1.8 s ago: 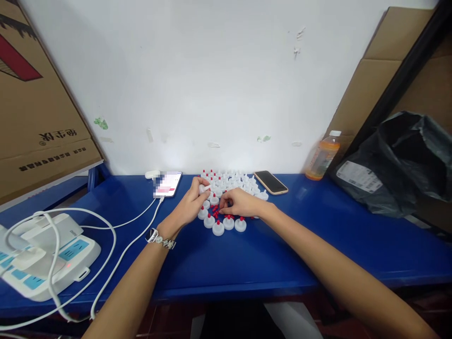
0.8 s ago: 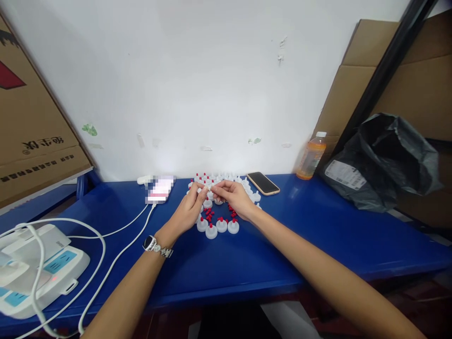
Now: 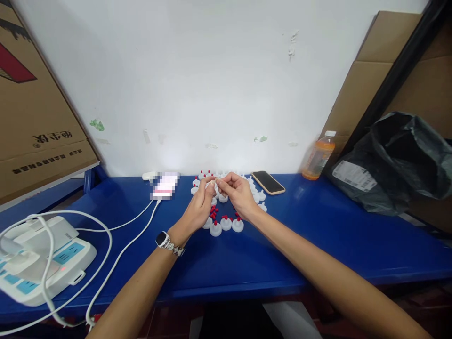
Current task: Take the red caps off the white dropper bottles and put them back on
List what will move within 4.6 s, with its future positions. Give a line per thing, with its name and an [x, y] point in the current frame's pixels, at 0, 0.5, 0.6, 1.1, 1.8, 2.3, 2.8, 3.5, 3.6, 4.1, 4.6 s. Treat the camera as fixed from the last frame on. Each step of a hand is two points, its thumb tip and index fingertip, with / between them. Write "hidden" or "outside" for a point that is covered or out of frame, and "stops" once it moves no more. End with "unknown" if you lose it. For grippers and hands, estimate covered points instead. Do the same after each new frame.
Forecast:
white dropper top: [212, 186] [227, 199] [225, 203] stops
small red cap: [215, 180] [227, 193] [225, 195] [226, 200] stops
small red cap: hidden hidden hidden hidden hidden [215, 207] [217, 185] [215, 185] [213, 183] [211, 184] [214, 181]
left hand: [213, 184]/[218, 180] [207, 187]/[208, 189] [208, 190]/[208, 192] [207, 192]/[207, 193] [208, 187]/[210, 186] [203, 183]/[212, 183] [205, 182]/[212, 188] [205, 183]/[214, 185] stops
right hand: [216, 180]/[223, 187] [225, 195]/[229, 197] [225, 199]/[227, 201] [214, 189]/[216, 188] [218, 193]/[217, 197] [216, 209]/[218, 210] [217, 182]/[217, 184] [215, 184]/[221, 188] [213, 183]/[220, 188] [211, 186]/[221, 190] [216, 179]/[219, 194]

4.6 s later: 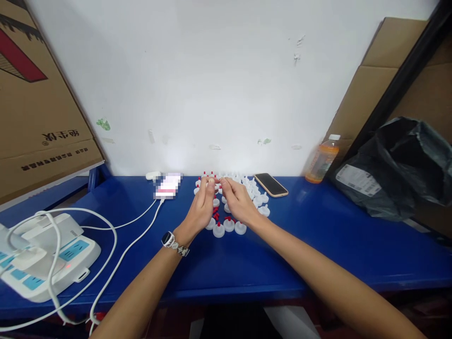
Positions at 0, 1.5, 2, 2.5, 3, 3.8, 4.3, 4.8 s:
small red cap: hidden hidden hidden [238, 210] [232, 183] [225, 182] stops
left hand: [211, 181]/[219, 184] [202, 179]/[206, 185] [221, 192]/[221, 185] [225, 192]/[227, 187] [221, 189]/[223, 184] [221, 186]/[223, 183] stops
right hand: [220, 179]/[223, 195] [211, 183]/[217, 185] [228, 181]/[228, 194] [237, 212]/[244, 212] [232, 183]/[233, 193] [228, 177]/[231, 197] [228, 179]/[229, 195] [224, 180]/[222, 194]

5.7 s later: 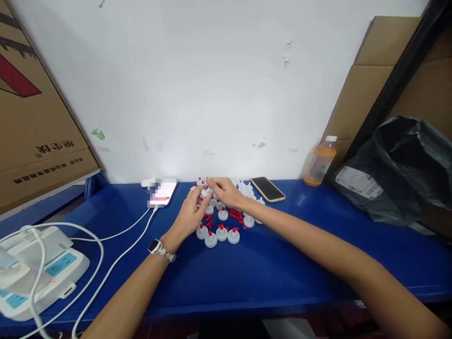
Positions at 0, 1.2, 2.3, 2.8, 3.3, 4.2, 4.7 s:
white dropper top: hidden hidden [245, 200] [246, 200] [260, 201] [259, 205] [272, 210]
left hand: [210, 195]/[210, 188] [223, 204]/[222, 204] [251, 215]/[249, 213] [248, 200]/[247, 203] [264, 204]/[264, 209] [264, 208]/[263, 211] [274, 217]/[279, 215]
right hand: [207, 180]/[215, 193] [226, 202]/[229, 206] [254, 169]/[242, 186] [269, 163]/[251, 181] [256, 144]/[252, 158] [272, 201]/[275, 207] [292, 228]/[288, 223]

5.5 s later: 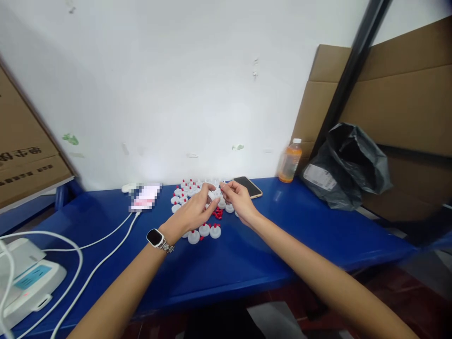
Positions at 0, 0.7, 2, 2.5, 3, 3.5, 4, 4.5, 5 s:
white dropper top: [214, 194] [199, 197] [229, 207] hidden hidden hidden hidden hidden hidden
white dropper top: hidden hidden hidden [202, 204] [203, 202] [206, 204] [209, 203] [210, 199] [211, 198]
small red cap: [221, 186] [205, 198] [230, 201] hidden hidden hidden hidden hidden hidden
small red cap: hidden hidden hidden hidden [220, 216] [215, 204] [215, 198] [214, 195] [214, 193]
left hand: [220, 200]/[217, 193] [202, 196]/[204, 199] [200, 200]/[202, 207] [208, 205]/[207, 202] [205, 204]/[209, 199] [205, 204]/[210, 201] [206, 203]/[211, 200] [204, 203]/[213, 194] [206, 202]/[214, 191]
right hand: [221, 183]/[225, 192] [206, 191]/[210, 205] [231, 202]/[232, 205] [219, 197]/[222, 201] [220, 219]/[223, 216] [216, 205]/[217, 208] [216, 198]/[217, 198] [215, 196]/[217, 198] [214, 195]/[219, 207]

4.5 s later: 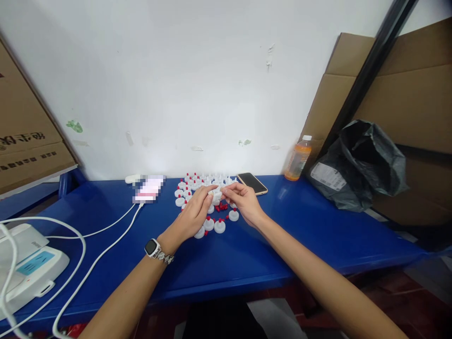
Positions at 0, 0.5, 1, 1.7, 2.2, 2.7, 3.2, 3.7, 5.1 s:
white dropper top: [217, 193] [218, 191] [219, 190] [245, 214] [242, 223] stops
white dropper top: hidden hidden hidden hidden hidden [218, 195] [216, 196] [218, 195] [234, 202]
small red cap: [221, 189] [221, 187] [223, 186] [244, 205] [242, 217] stops
small red cap: hidden hidden hidden hidden hidden hidden [221, 207] [222, 191] [235, 196]
left hand: [212, 196]/[220, 188] [214, 196]/[222, 185] [217, 193]/[222, 180] [221, 204]/[221, 205] [227, 199]/[225, 202] [221, 196]/[222, 196] [214, 192]/[220, 195] [216, 190]/[223, 191] [220, 195]/[218, 200]
right hand: [223, 189]/[224, 192] [222, 189]/[226, 201] [223, 186]/[227, 200] [245, 208]/[248, 210] [245, 202]/[245, 201] [229, 203]/[228, 201] [222, 206]/[227, 209] [223, 191]/[228, 194] [233, 198]/[235, 199]

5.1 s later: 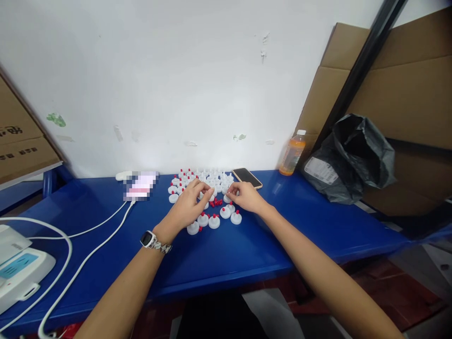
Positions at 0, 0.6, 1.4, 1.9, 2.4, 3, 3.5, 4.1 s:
white dropper top: hidden [193, 187] [195, 190] [205, 190] [207, 189] [209, 188] [214, 188] [221, 187]
small red cap: [201, 229] [201, 229] [195, 231] [219, 193] [218, 187] [218, 186] [221, 185] [227, 181]
left hand: [213, 191]/[212, 196] [198, 190]/[198, 187] [199, 194]/[200, 186] [209, 194]/[210, 188] [210, 193]/[212, 186] [211, 191]/[214, 186] [217, 192]/[218, 188] [223, 193]/[222, 181]
right hand: [227, 194]/[229, 195] [205, 227]/[202, 223] [196, 234]/[198, 231] [220, 193]/[222, 197] [219, 188]/[219, 189] [219, 186]/[219, 190] [222, 182]/[225, 194] [228, 178]/[232, 192]

